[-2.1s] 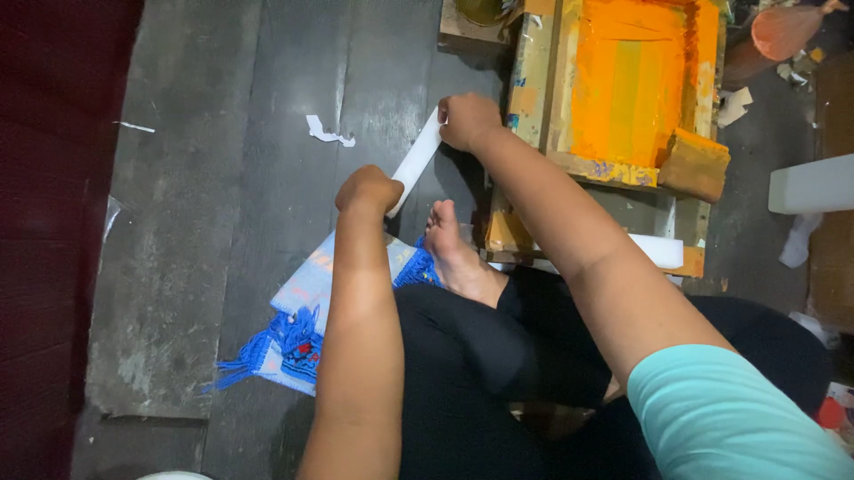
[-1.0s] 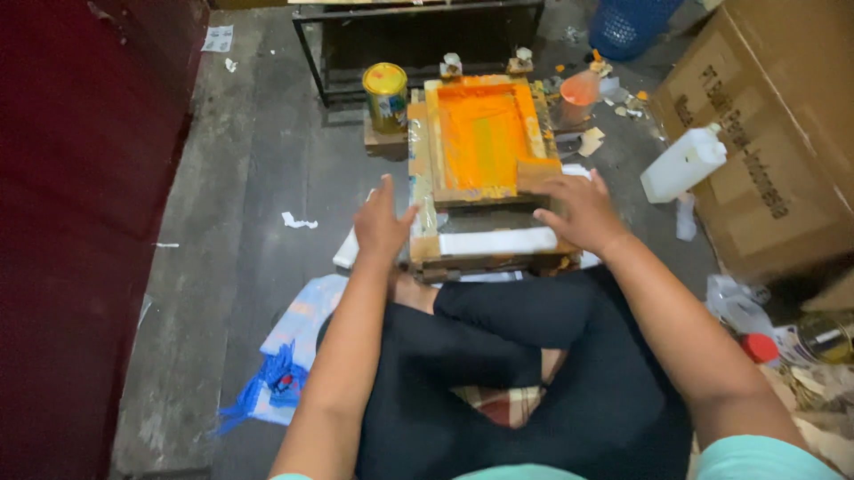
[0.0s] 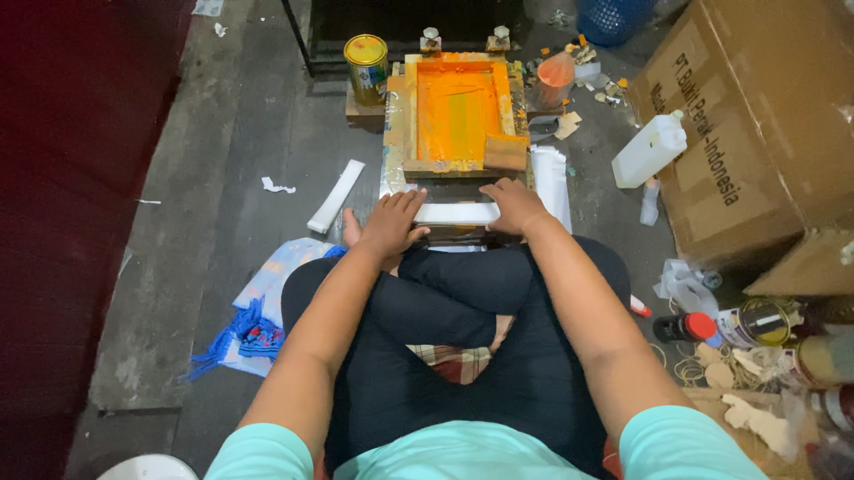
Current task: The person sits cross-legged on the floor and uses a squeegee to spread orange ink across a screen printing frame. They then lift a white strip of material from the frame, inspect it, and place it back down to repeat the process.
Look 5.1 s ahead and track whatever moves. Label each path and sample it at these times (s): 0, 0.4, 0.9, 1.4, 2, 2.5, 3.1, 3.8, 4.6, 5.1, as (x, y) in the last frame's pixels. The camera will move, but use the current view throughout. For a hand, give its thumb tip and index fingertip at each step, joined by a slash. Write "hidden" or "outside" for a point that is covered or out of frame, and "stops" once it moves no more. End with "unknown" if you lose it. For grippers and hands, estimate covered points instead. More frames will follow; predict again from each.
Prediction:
thick stack of white strips: (456, 213) (458, 212) (460, 211) (460, 210) (461, 209) (462, 205) (461, 196) stops
single translucent white strip: hidden hidden hidden hidden hidden hidden (462, 166) (460, 158) (486, 182) (481, 175)
left hand: (427, 230)/(425, 191) (436, 226)/(432, 188) (439, 221)/(432, 199) (436, 221)/(433, 201) (440, 221)/(434, 199) (441, 215)/(435, 196) (425, 169)/(402, 137) (414, 166)/(406, 153) (444, 182)/(436, 172) (438, 176)/(431, 166)
right hand: (487, 226)/(482, 191) (485, 229)/(481, 193) (496, 223)/(490, 202) (495, 219)/(492, 207) (498, 220)/(493, 203) (496, 219)/(493, 200) (493, 172)/(490, 147) (503, 152)/(518, 127) (446, 180)/(442, 170) (458, 173)/(455, 171)

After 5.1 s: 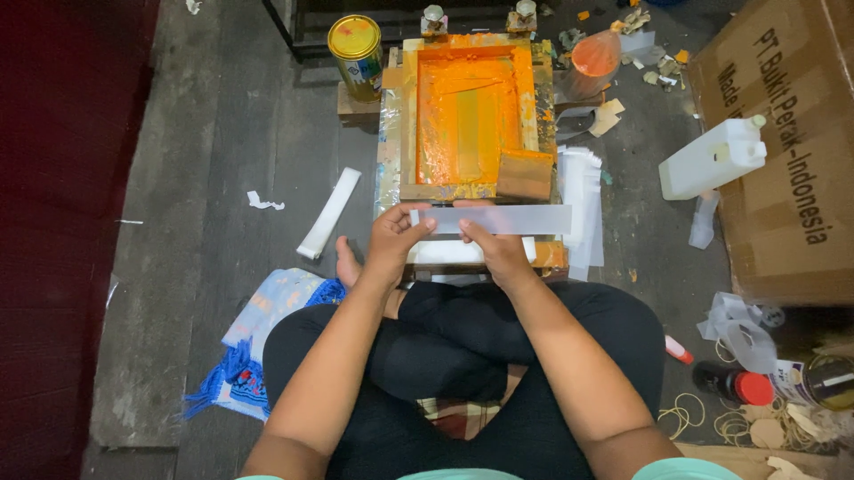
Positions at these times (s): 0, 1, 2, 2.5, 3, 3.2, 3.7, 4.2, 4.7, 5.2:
single translucent white strip: (491, 220) (452, 201) (433, 199) (396, 224) (404, 220) (412, 216) (442, 205) (458, 196) stops
left hand: (437, 221)/(430, 205) (397, 200)/(391, 188) (384, 196)/(395, 174) (441, 225)/(450, 198) (433, 216)/(447, 202) (424, 210)/(438, 197) (408, 203)/(420, 187) (399, 196)/(406, 188) (390, 196)/(386, 189) (372, 202)/(381, 198)
right hand: (461, 220)/(458, 214) (491, 201)/(491, 191) (495, 204)/(488, 189) (451, 232)/(449, 216) (460, 222)/(460, 215) (472, 215)/(472, 209) (499, 199)/(499, 192) (524, 195)/(525, 187) (519, 196)/(522, 190) (529, 203)/(528, 194)

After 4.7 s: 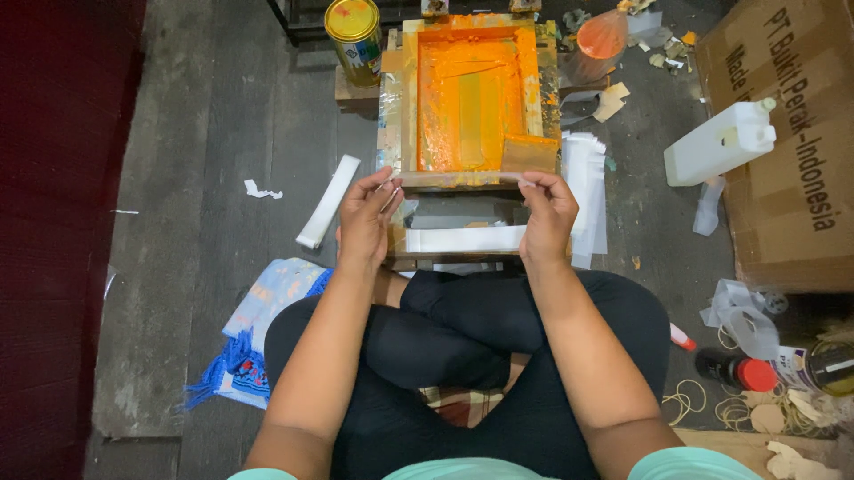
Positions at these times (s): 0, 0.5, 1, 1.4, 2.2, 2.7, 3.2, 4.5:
single translucent white strip: (463, 177) (460, 182) (470, 184) (501, 208) (494, 211) (463, 203) (434, 194) (401, 209)
left hand: (391, 183)/(387, 176) (373, 190)/(382, 186) (402, 188)/(396, 180) (435, 207)/(426, 193) (429, 207)/(422, 193) (401, 198)/(395, 182) (373, 193)/(359, 184) (438, 204)/(448, 191)
right hand: (523, 183)/(526, 176) (533, 190)/(532, 180) (519, 192)/(520, 162) (469, 205)/(463, 189) (469, 205)/(462, 193) (474, 203)/(469, 190) (482, 195)/(479, 180) (452, 216)/(449, 205)

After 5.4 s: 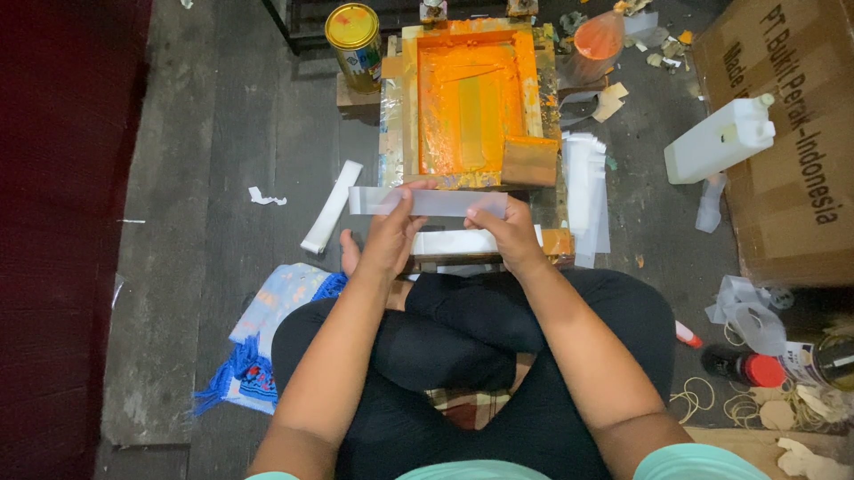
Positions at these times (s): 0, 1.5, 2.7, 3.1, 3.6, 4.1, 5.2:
single translucent white strip: (428, 203) (481, 230) (459, 239) (474, 183) (479, 172) (475, 166) hidden
wooden screen printing frame with orange ink: (470, 107) (470, 107) (472, 89) (472, 76) (473, 78) (471, 79) (472, 106)
small wooden squeegee: (530, 160) (530, 160) (542, 119) (548, 100) (544, 103) (542, 104) (531, 150)
left hand: (409, 188)/(425, 181) (465, 286)/(464, 265) (461, 269)/(455, 245) (468, 200)/(457, 181) (500, 231)/(488, 204) (501, 216)/(479, 187) (441, 226)/(424, 196)
right hand: (468, 209)/(470, 213) (496, 184)/(499, 189) (493, 157)/(512, 127) (493, 140)/(522, 103) (492, 142)/(518, 106) (491, 145)/(516, 112) (493, 190)/(508, 143)

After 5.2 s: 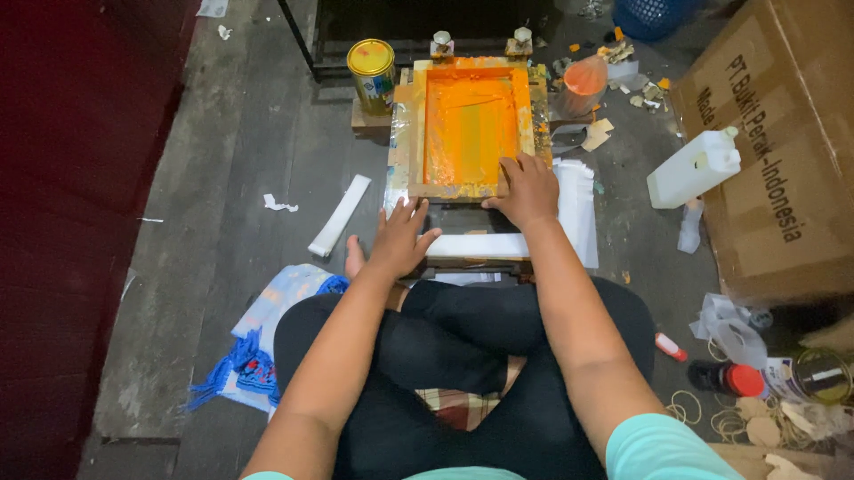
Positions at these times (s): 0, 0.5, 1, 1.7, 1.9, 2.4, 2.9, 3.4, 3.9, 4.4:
small wooden squeegee: (524, 168) (498, 158) (469, 125) (468, 185) (469, 186) (477, 139) (463, 148) (472, 187) (475, 154) (464, 135)
left hand: (441, 227)/(426, 203) (440, 216)/(420, 193) (438, 187)/(419, 161) (432, 218)/(416, 195) (432, 220)/(416, 196) (437, 198)/(421, 178) (433, 199)/(419, 174) (432, 224)/(419, 199) (435, 207)/(423, 187) (436, 196)/(422, 170)
right hand: (489, 202)/(504, 160) (498, 169)/(491, 167) (467, 135)/(458, 124) (465, 200)/(457, 176) (470, 211)/(460, 170) (483, 144)/(468, 144) (465, 169)/(454, 137) (475, 206)/(461, 173) (473, 163)/(467, 159) (468, 146)/(460, 128)

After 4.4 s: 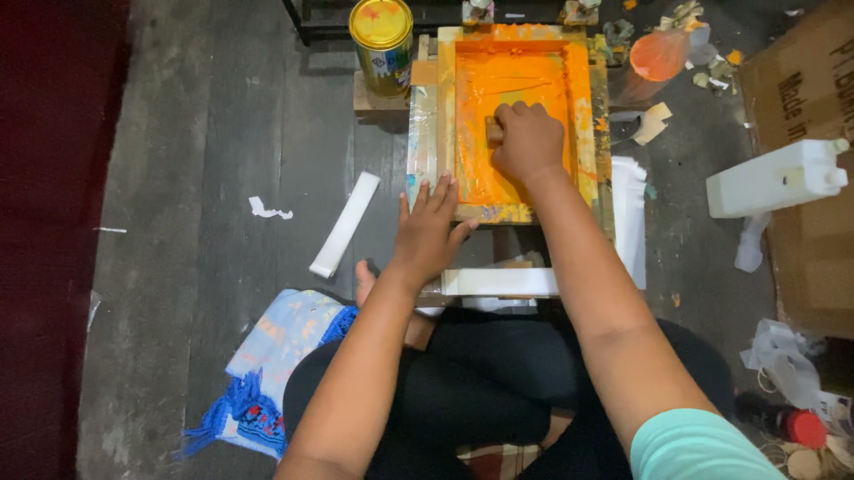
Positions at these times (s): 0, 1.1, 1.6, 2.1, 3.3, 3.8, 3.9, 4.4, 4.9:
small wooden squeegee: (504, 131) (518, 200) (506, 130) (503, 148) (516, 114) (510, 147) (510, 158) (522, 204) (516, 125)
left hand: (477, 221)/(455, 183) (484, 255)/(462, 218) (483, 228)/(460, 189) (478, 239)/(458, 196) (480, 231)/(463, 188) (478, 231)/(457, 186) (474, 235)/(457, 195) (479, 259)/(458, 214) (478, 231)/(452, 190)
right hand: (510, 146)/(500, 122) (521, 217)/(499, 195) (515, 141)/(499, 123) (506, 173)/(496, 137) (523, 117)/(512, 121) (511, 169)/(502, 138) (512, 179)/(501, 147) (522, 227)/(510, 200) (521, 145)/(511, 128)

